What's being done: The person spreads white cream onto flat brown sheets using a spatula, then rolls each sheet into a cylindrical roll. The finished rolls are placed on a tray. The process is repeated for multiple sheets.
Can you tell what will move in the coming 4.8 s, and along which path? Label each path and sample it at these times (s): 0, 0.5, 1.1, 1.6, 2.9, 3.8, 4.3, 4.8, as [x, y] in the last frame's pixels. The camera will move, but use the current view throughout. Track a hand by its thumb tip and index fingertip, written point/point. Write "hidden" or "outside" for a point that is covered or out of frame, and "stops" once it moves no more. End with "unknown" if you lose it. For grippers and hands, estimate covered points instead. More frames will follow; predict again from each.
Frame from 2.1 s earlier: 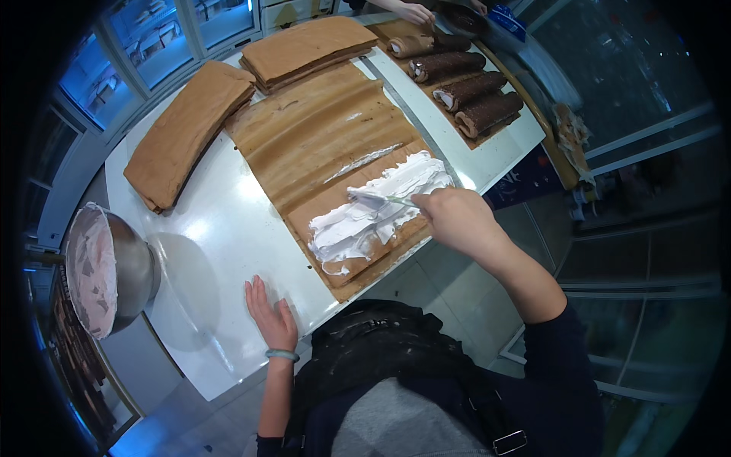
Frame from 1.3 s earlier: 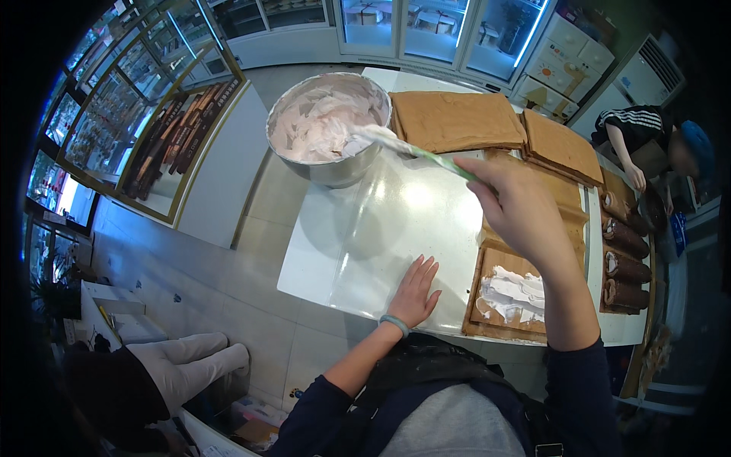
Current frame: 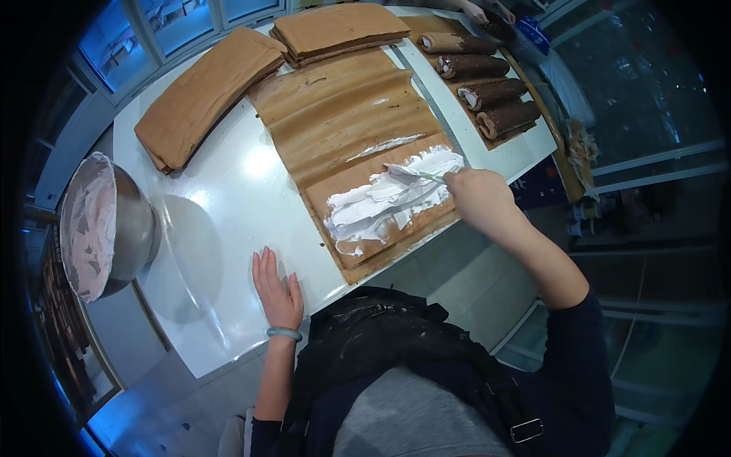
green-handled spatula: [423, 175] [397, 178] [416, 213] [467, 191] [382, 263] [373, 180] [386, 182] [410, 167]
right hand: [456, 189]/[458, 189] [439, 208]/[430, 194] [432, 254]/[435, 234] [480, 223]/[482, 207] [408, 302]/[406, 278] [423, 177]/[406, 169] [433, 171]/[415, 165] [447, 163]/[431, 155]

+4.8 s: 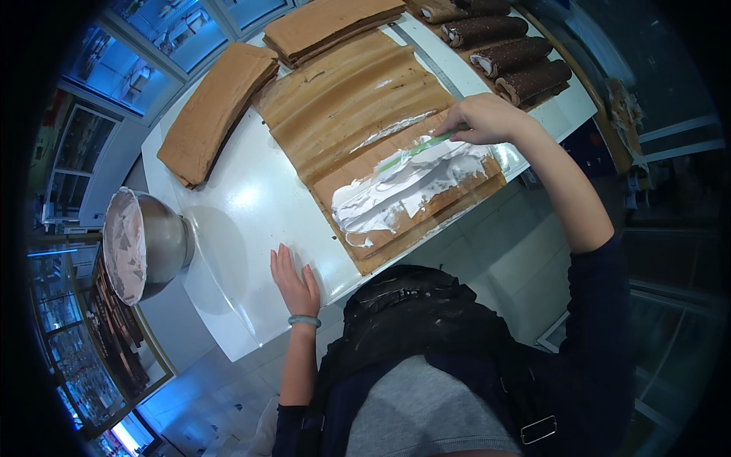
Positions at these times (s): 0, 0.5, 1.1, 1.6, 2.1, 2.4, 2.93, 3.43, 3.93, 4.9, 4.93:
green-handled spatula: [417, 150] [487, 115] [246, 140] [164, 217] [182, 198] [129, 224] [129, 242] [130, 258] stops
brown cake sheet with cream filling: [405, 186] [405, 186] [405, 186] [405, 186] [405, 186] [405, 186] [405, 186] [405, 186] [412, 192] [419, 194] [418, 191]
brown baking paper: [368, 126] [368, 126] [368, 126] [368, 126] [368, 126] [368, 126] [368, 126] [368, 126] [378, 137] stops
left hand: [303, 268]/[286, 248] [300, 268]/[282, 247] [313, 264]/[293, 245] [318, 258]/[297, 240] [323, 260]/[301, 240] [325, 259]/[303, 240] [326, 264]/[301, 244] [308, 279]/[298, 261] [362, 288]/[349, 266] [372, 272]/[392, 264] [367, 266]/[391, 256]
right hand: [456, 140]/[439, 134] [526, 123]/[516, 114] [322, 130]/[296, 119] [187, 208]/[175, 200] [204, 184]/[218, 190] [121, 202]/[123, 189] [149, 262]/[147, 251] [459, 198]/[453, 195] [498, 188]/[496, 178] [499, 184]/[489, 194] [497, 177]/[486, 189]

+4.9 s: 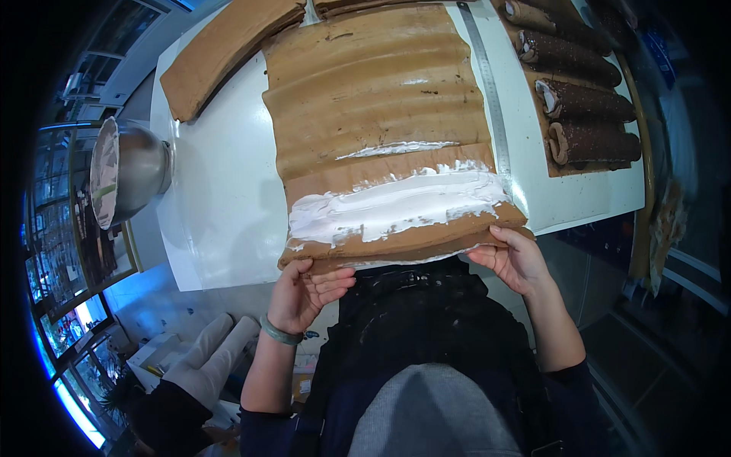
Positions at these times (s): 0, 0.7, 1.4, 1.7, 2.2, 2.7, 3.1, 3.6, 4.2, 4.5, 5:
brown cake sheet with cream filling: [396, 205] [385, 130] [396, 165] [396, 173] [399, 217] [399, 205] [348, 176] [381, 175] [386, 178] [384, 173] [383, 161]
brown baking paper: [383, 126] [369, 73] [375, 109] [372, 112] [381, 155] [368, 124] [366, 120] [361, 118] [371, 122] [369, 120] [366, 114]
left hand: [310, 261]/[339, 259] [302, 187]/[337, 187] [365, 232]/[378, 227] [370, 242]/[385, 239] [348, 286]/[368, 281] [385, 165]/[403, 159] [407, 127]/[398, 143] [376, 225]/[368, 169] [368, 216]/[359, 157] [365, 210]/[359, 155] [365, 180]/[364, 151]
right hand: [493, 227]/[476, 232] [497, 157]/[484, 163] [448, 208]/[438, 213] [435, 222]/[421, 228] [432, 254]/[413, 275] [433, 227]/[408, 243] [421, 150]/[384, 174] [404, 169]/[387, 156] [428, 202]/[399, 147] [420, 191]/[389, 138] [415, 173]/[385, 127]

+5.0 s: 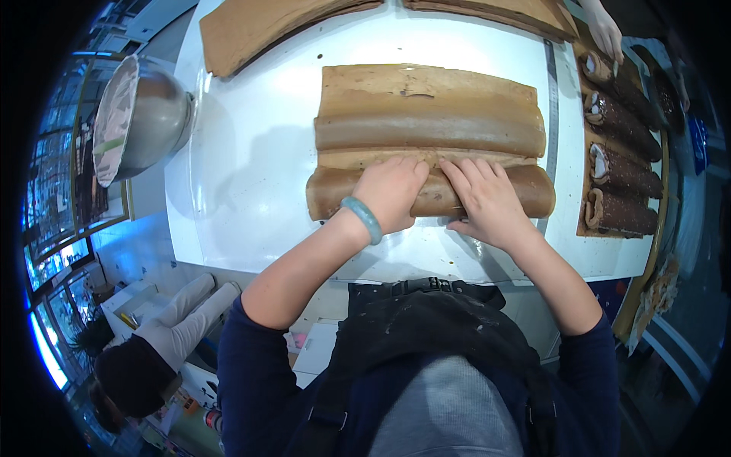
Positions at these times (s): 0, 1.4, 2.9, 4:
brown cake sheet with cream filling: [432, 191] [439, 192] [431, 188] [437, 231]
brown baking paper: [429, 139] [444, 144] [441, 135] [447, 166]
left hand: [408, 206]/[417, 176] [400, 209]/[410, 163] [386, 206]/[394, 158] [401, 246]/[397, 193]
right hand: [459, 212]/[447, 161] [495, 226]/[491, 173] [490, 214]/[489, 166] [523, 235]/[526, 231]

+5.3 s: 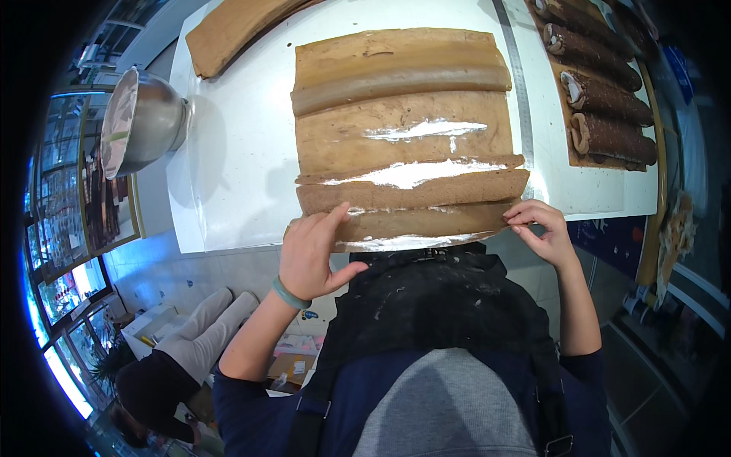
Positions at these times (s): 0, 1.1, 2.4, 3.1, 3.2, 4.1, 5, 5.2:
brown cake sheet with cream filling: [411, 187] [407, 147] [414, 112] [410, 84] [409, 67] [417, 108] [423, 160] [422, 161]
brown baking paper: [405, 137] [406, 117] [403, 125] [404, 90] stops
left hand: [364, 259]/[346, 203] [372, 176]/[356, 112] [283, 17]/[261, 6] [407, 121]/[393, 58] [400, 105]/[382, 44] [390, 129]/[400, 77] [378, 196]/[378, 139] [425, 193]/[409, 127]
right hand: [514, 226]/[511, 221] [458, 166]/[455, 115] [458, 2]/outside [452, 105]/[431, 52] [445, 93]/[420, 42] [457, 137]/[436, 82] [480, 176]/[455, 123] [441, 185]/[432, 123]

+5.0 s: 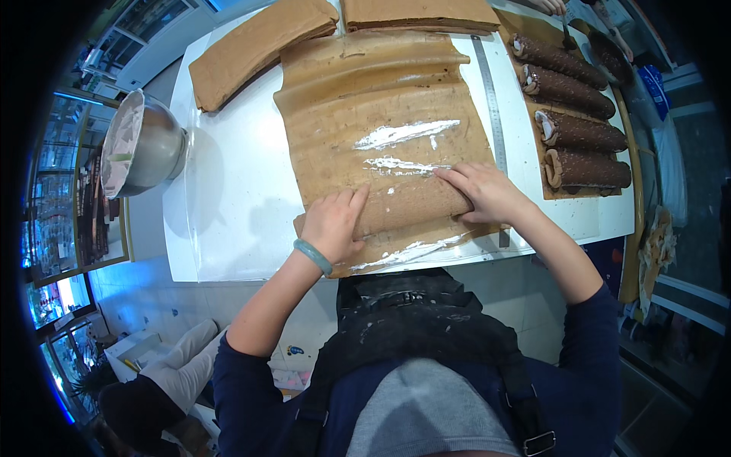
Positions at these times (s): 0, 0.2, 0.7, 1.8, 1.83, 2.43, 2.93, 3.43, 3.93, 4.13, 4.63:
brown cake sheet with cream filling: [405, 202] [405, 203] [402, 203] [444, 192] [443, 190] [411, 215] [399, 178] [562, 118] [559, 22] [546, 30] [553, 30]
brown baking paper: [388, 143] [388, 143] [388, 143] [413, 135] [412, 134] [399, 193] [409, 157] stops
left hand: [364, 236]/[365, 182] [408, 233]/[393, 172] [366, 245]/[362, 177] [398, 241]/[392, 209] [399, 247]/[391, 212] [381, 274]/[364, 218] [330, 258]/[318, 185] [523, 144]/[510, 98] [526, 22]/[527, 4] [515, 31]/[517, 13] [505, 16]/outside
right hand: [459, 215]/[436, 167] [423, 225]/[414, 168] [454, 229]/[430, 169] [508, 189]/[464, 170] [509, 190]/[463, 171] [499, 201]/[464, 168] [534, 189]/[471, 126] [604, 137]/[574, 95] [582, 46]/[569, 19] [571, 53]/[556, 26] [590, 45]/[582, 19]

